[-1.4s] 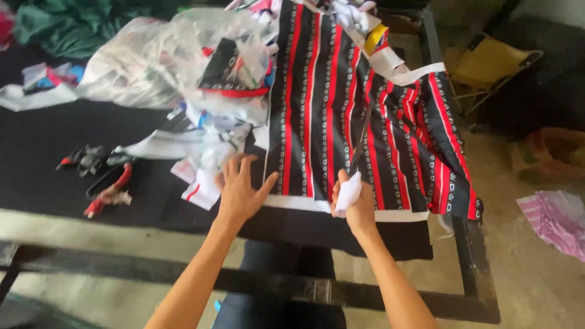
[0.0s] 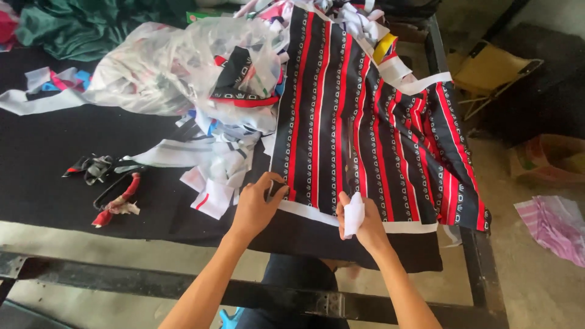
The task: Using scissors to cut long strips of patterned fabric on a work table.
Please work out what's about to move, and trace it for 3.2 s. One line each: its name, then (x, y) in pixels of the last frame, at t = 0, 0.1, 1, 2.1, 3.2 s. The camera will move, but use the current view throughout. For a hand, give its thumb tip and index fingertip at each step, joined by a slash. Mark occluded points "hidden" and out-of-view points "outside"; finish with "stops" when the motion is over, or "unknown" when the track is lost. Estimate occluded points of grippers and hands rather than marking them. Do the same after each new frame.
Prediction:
large black-handled scissors: (352, 171) (350, 170) (305, 283) (333, 276) (339, 276)
red and black striped fabric: (364, 133) (361, 128) (351, 140) (357, 143) (354, 145)
left hand: (288, 187)/(284, 182) (283, 188)/(281, 182) (272, 212)/(273, 204) (290, 227)/(289, 204) (260, 208)/(257, 208)
right hand: (340, 193)/(335, 215) (347, 196)/(338, 215) (326, 324)/(313, 326) outside (355, 316)/outside

